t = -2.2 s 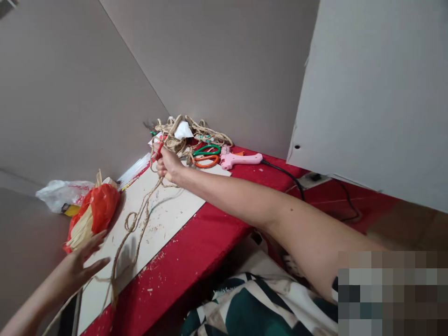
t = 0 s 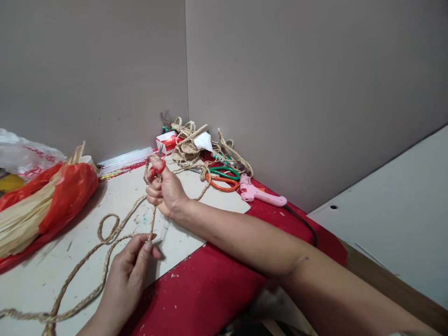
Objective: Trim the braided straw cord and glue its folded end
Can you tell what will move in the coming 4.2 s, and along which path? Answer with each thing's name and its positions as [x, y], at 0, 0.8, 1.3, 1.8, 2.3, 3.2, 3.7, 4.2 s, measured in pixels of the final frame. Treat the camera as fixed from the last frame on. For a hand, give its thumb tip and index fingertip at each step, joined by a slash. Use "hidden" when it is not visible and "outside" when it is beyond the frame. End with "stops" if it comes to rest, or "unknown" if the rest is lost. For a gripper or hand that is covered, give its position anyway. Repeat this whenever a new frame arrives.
small red-handled scissors: [158, 164] [161, 163] [144, 177] [161, 183] [155, 204] [154, 229] [153, 225] [153, 220]
long braided straw cord: [151, 230] [155, 228] [141, 230] [129, 218] [145, 225] [136, 221] [133, 220] [131, 220]
left hand: [151, 242]/[155, 250] [157, 241]/[163, 237] [147, 240]/[149, 243] [133, 229]/[142, 224] [148, 236]/[155, 237] [138, 234]/[135, 228] [138, 233]/[133, 228] [136, 234]/[129, 227]
right hand: [153, 154]/[154, 177] [157, 155]/[156, 176] [138, 166]/[138, 191] [154, 179]/[156, 193] [140, 217]/[151, 205] [161, 239]/[167, 221] [161, 234]/[169, 218] [161, 227]/[169, 220]

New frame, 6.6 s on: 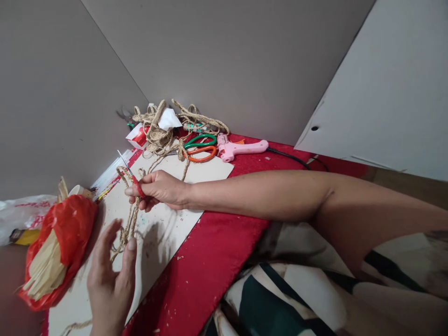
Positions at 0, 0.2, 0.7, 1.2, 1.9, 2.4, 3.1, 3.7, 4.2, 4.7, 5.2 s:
small red-handled scissors: [135, 181] [132, 182] [138, 203] [148, 225] [152, 235] [154, 232] [156, 232] [154, 230] [153, 227] [156, 242] [154, 241]
long braided straw cord: [131, 222] [133, 231] [143, 238] [133, 248] [129, 244] [129, 246] [130, 246] [129, 248] stops
left hand: [134, 255]/[118, 236] [133, 252]/[132, 248] [145, 251]/[151, 247] [134, 253]/[141, 246] [128, 255]/[131, 247] [130, 258]/[132, 250] [131, 257]/[132, 249] [127, 257]/[130, 247] [131, 257]/[129, 247] [133, 256]/[130, 250] [132, 257]/[128, 252]
right hand: [119, 194]/[132, 200] [116, 200]/[134, 199] [126, 219]/[145, 216] [148, 239]/[162, 230] [161, 240]/[170, 227] [162, 233]/[172, 225] [162, 234]/[172, 226] [160, 234]/[171, 227] [160, 232]/[171, 226] [163, 244]/[173, 230] [164, 248]/[171, 231]

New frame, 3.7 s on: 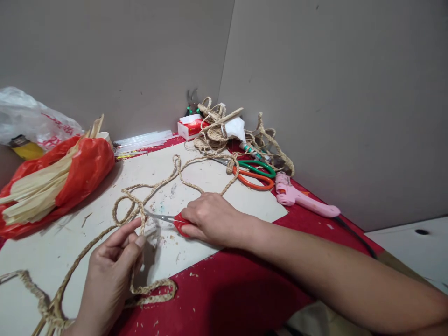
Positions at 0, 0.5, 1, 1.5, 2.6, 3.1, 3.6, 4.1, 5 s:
small red-handled scissors: [173, 219] [174, 215] [170, 232] [169, 231] [171, 224] [175, 209] [191, 191] [190, 186] [174, 229]
long braided straw cord: [143, 222] [142, 222] [143, 223] [142, 224] [143, 224] [156, 226] [172, 237] [174, 237] [151, 229]
left hand: [143, 233]/[140, 222] [147, 235]/[140, 220] [149, 236]/[140, 225] [146, 236]/[137, 226] [149, 239]/[139, 228] [159, 245]/[153, 230] [171, 251]/[166, 242] [171, 251]/[172, 244] [153, 237]/[150, 230]
right hand: [181, 228]/[191, 226] [182, 226]/[192, 225] [180, 241]/[193, 230] [179, 245]/[191, 231] [178, 236]/[187, 232] [166, 231]/[185, 238] [173, 215]/[182, 221] [176, 202]/[198, 210] [185, 241]/[195, 226]

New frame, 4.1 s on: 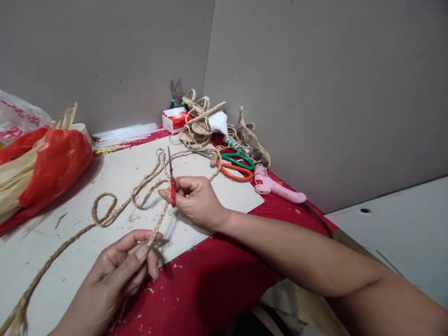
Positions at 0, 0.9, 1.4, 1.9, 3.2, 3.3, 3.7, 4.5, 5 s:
small red-handled scissors: [172, 180] [157, 224] [159, 225] [161, 227] [158, 225] [157, 227] [158, 222] [158, 215] [154, 229]
long braided straw cord: [155, 231] [132, 226] [130, 226] [126, 229] [127, 225] [128, 226] [126, 223] [128, 217] [126, 218]
left hand: [152, 247]/[155, 239] [134, 234]/[132, 227] [135, 234]/[134, 230] [133, 235]/[134, 236] [133, 230]/[129, 227] [135, 232]/[130, 227] [129, 230]/[128, 224] [126, 227]/[124, 222] [125, 226]/[126, 219]
right hand: [157, 197]/[180, 204] [167, 235]/[179, 219] [172, 233]/[184, 221] [176, 229]/[186, 224] [170, 234]/[185, 228] [169, 237]/[184, 227] [170, 228]/[183, 228] [166, 223]/[179, 219] [168, 235]/[180, 231]

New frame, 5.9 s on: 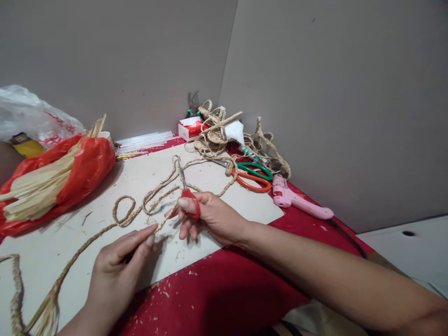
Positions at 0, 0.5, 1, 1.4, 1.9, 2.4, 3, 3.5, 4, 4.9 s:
small red-handled scissors: [186, 189] [200, 175] [196, 181] [193, 180] [170, 234] [171, 233] [171, 235] [171, 230] [171, 229] [172, 219]
long braided straw cord: [160, 226] [168, 236] [164, 235] [144, 221] [141, 224] [148, 227] [147, 226] [148, 225] stops
left hand: [156, 242]/[156, 230] [164, 241]/[168, 253] [158, 242]/[164, 248] [144, 226]/[141, 229] [142, 228]/[145, 227] [152, 237]/[149, 233] [150, 234]/[147, 233] [151, 234]/[150, 227] [155, 233]/[154, 228] [153, 235]/[155, 223]
right hand: [176, 200]/[180, 218] [199, 185]/[210, 211] [190, 192]/[197, 212] [181, 195]/[187, 211] [184, 247]/[196, 240] [182, 244]/[194, 235] [183, 248]/[195, 241] [183, 239]/[196, 240] [182, 240]/[196, 236] [183, 228]/[195, 225]

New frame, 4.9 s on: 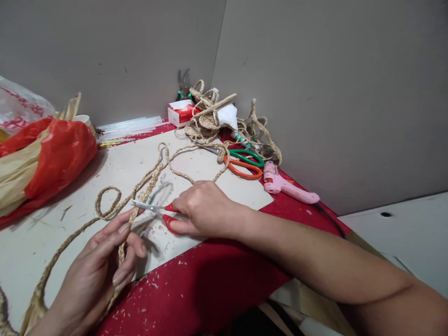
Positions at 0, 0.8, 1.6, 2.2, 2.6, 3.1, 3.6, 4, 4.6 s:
small red-handled scissors: [159, 211] [159, 224] [181, 168] [178, 170] [159, 224] [163, 219] [160, 209] [154, 212] [165, 196]
long braided straw cord: [132, 217] [135, 224] [153, 225] [137, 218] [131, 221] [135, 220] [137, 218] [151, 234] [159, 236]
left hand: [136, 230]/[139, 216] [138, 232]/[131, 224] [150, 241]/[153, 237] [137, 231]/[141, 223] [134, 228]/[138, 218] [138, 226]/[136, 216] [138, 227]/[136, 216] [155, 239]/[157, 229] [159, 251]/[158, 240]
right hand: [171, 219]/[183, 216] [174, 233]/[187, 229] [173, 175]/[165, 192] [166, 187]/[182, 197] [173, 234]/[185, 225] [177, 226]/[188, 225] [170, 220]/[186, 222] [163, 225]/[171, 226] [172, 213]/[193, 214]

